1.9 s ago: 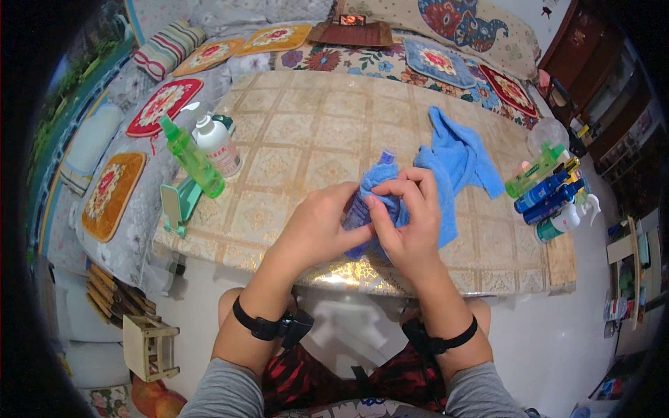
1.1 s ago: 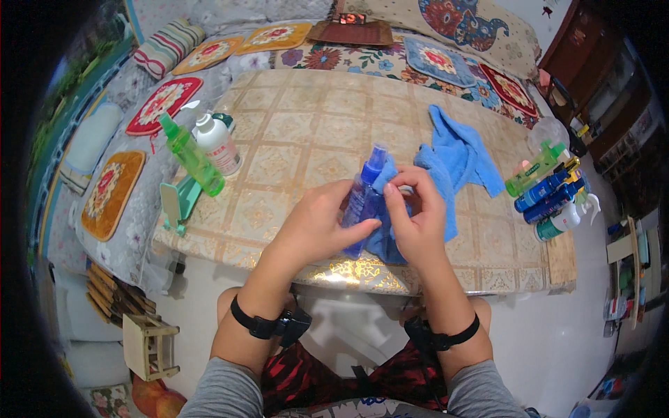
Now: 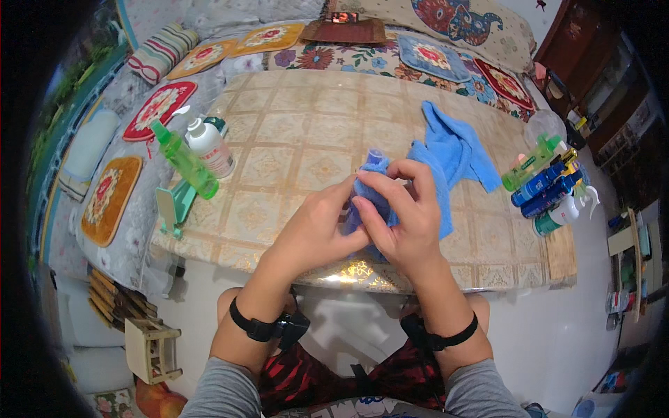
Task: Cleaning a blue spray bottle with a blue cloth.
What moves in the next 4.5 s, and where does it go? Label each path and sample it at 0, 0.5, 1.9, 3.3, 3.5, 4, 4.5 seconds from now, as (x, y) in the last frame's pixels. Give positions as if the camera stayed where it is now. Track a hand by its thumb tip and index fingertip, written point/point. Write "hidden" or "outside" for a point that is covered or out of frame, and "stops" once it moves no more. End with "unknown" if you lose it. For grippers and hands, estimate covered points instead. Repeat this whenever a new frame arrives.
blue cloth: (378, 205) (377, 218) (381, 214) (373, 222) (375, 222) (380, 205) (374, 222)
left hand: (369, 221)/(367, 178) (362, 223)/(365, 184) (365, 217)/(357, 179) (357, 219)/(352, 164) stops
right hand: (363, 196)/(370, 175) (371, 189)/(375, 173) (372, 190)/(374, 174) (374, 179)/(376, 167) (377, 178)/(384, 164) (374, 196)/(364, 166) (385, 186)/(379, 170)

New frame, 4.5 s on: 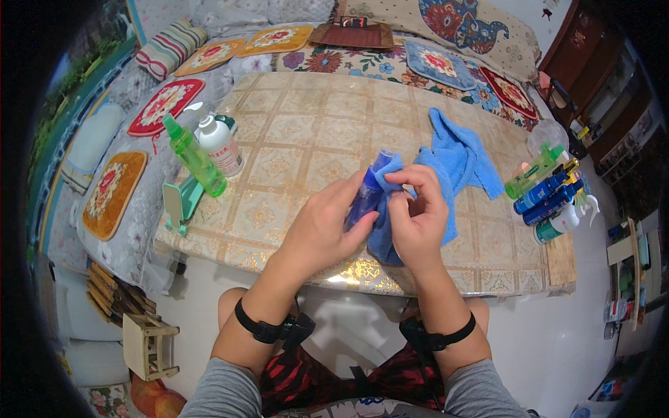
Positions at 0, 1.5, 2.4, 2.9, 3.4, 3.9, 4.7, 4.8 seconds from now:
blue cloth: (383, 225) (379, 217) (386, 208) (386, 222) (380, 208) (385, 222) (376, 204) (376, 204)
left hand: (370, 215)/(367, 168) (367, 212)/(361, 169) (364, 217)/(366, 171) (369, 220)/(368, 162) (361, 215)/(364, 169) (365, 218)/(365, 170) (364, 213)/(368, 184) (364, 215)/(369, 186)
right hand: (394, 190)/(390, 174) (384, 187)/(383, 166) (373, 197)/(383, 182) (390, 183)/(392, 163) (368, 202)/(365, 185) (387, 194)/(392, 183) (360, 207)/(369, 193) (362, 202)/(371, 193)

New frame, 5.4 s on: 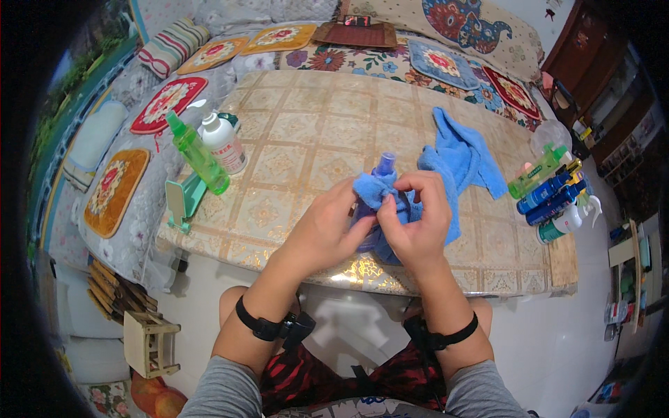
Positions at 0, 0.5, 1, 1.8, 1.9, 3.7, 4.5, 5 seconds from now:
blue cloth: (384, 214) (409, 213) (385, 213) (396, 216) (392, 216) (389, 214) (384, 212) (391, 220)
left hand: (371, 218)/(376, 183) (376, 221)/(376, 171) (366, 211)/(363, 165) (372, 214)/(370, 163) (372, 215)/(372, 164) (369, 215)/(368, 167) (362, 215)/(365, 167) (368, 217)/(370, 174)
right hand: (390, 192)/(401, 183) (431, 176)/(440, 168) (376, 208)/(374, 181) (402, 192)/(410, 167) (397, 194)/(402, 170) (391, 196)/(388, 173) (375, 206)/(380, 191) (398, 188)/(402, 174)

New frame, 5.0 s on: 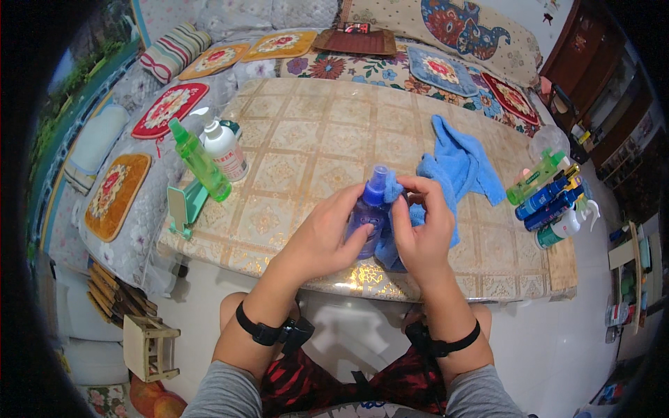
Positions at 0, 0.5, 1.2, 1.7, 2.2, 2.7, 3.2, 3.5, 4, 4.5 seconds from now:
blue cloth: (390, 228) (388, 231) (359, 207) (386, 228) (389, 234) (360, 198) (384, 232) (345, 219) (375, 224) (371, 213)
left hand: (367, 225)/(370, 182) (371, 228)/(368, 178) (370, 230)/(375, 177) (371, 230)/(368, 171) (372, 239)/(367, 165) (366, 234)/(369, 175) (369, 236)/(366, 168) (369, 233)/(365, 167) (370, 233)/(366, 167) (363, 225)/(358, 166)
right hand: (397, 196)/(400, 182) (395, 197)/(398, 186) (368, 223)/(363, 207) (386, 208)/(387, 194) (394, 201)/(396, 187) (371, 219)/(369, 207) (382, 206)/(384, 191) (361, 234)/(355, 218) (388, 213)/(376, 201) (360, 223)/(360, 204)

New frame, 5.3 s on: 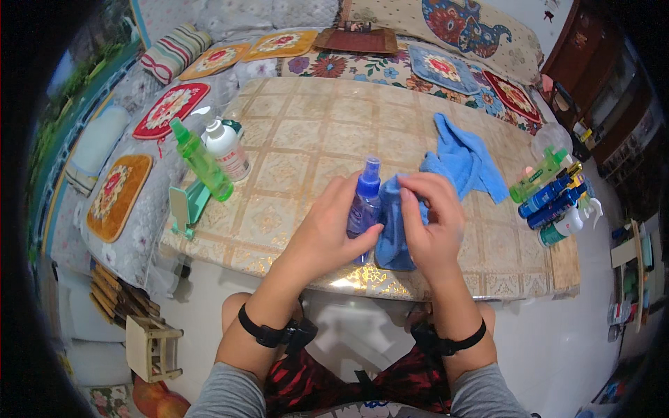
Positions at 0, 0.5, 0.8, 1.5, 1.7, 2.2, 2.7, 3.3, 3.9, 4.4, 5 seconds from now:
blue cloth: (394, 227) (387, 227) (399, 230) (391, 224) (390, 221) (385, 217) (388, 225) (380, 217) (387, 227) (387, 228) (382, 222)
left hand: (376, 226)/(366, 175) (374, 228)/(366, 173) (380, 228)/(369, 179) (373, 229)/(369, 173) (374, 227)/(370, 172) (375, 224)/(369, 170) (374, 226)/(368, 166) (368, 226)/(363, 161) (368, 224)/(360, 167) (363, 224)/(362, 170) (357, 214)/(357, 176)
right hand: (396, 192)/(402, 180) (383, 209)/(375, 191) (399, 196)/(402, 183) (380, 211)/(382, 192) (380, 203)/(382, 189) (375, 213)/(379, 194) (381, 203)/(387, 193) (369, 215)/(372, 198) (380, 198)/(383, 185) (382, 196)/(384, 182) (374, 204)/(375, 192)

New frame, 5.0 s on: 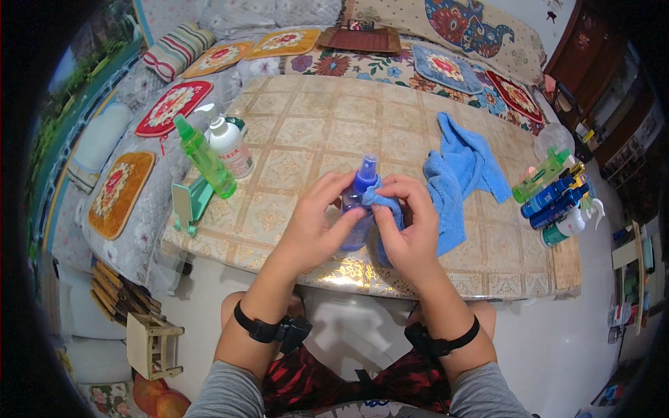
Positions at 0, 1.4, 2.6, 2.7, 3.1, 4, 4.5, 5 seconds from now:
blue spray bottle: (356, 206) (366, 209) (375, 210) (372, 205) (359, 188) (366, 206) (371, 204) (362, 187)
blue cloth: (386, 219) (395, 230) (398, 233) (396, 231) (383, 223) (383, 211) (391, 218) (387, 214)
left hand: (360, 212)/(361, 174) (376, 226)/(371, 169) (363, 225)/(377, 183) (364, 220)/(374, 178) (356, 207)/(355, 167) (375, 229)/(368, 163) (370, 224)/(369, 160) (367, 207)/(345, 142)
right hand: (377, 202)/(379, 190) (388, 198)/(391, 188) (392, 188)/(387, 177) (393, 187)/(389, 178) (376, 200)/(379, 191) (373, 203)/(379, 189) (388, 192)/(393, 183) (375, 200)/(380, 191)

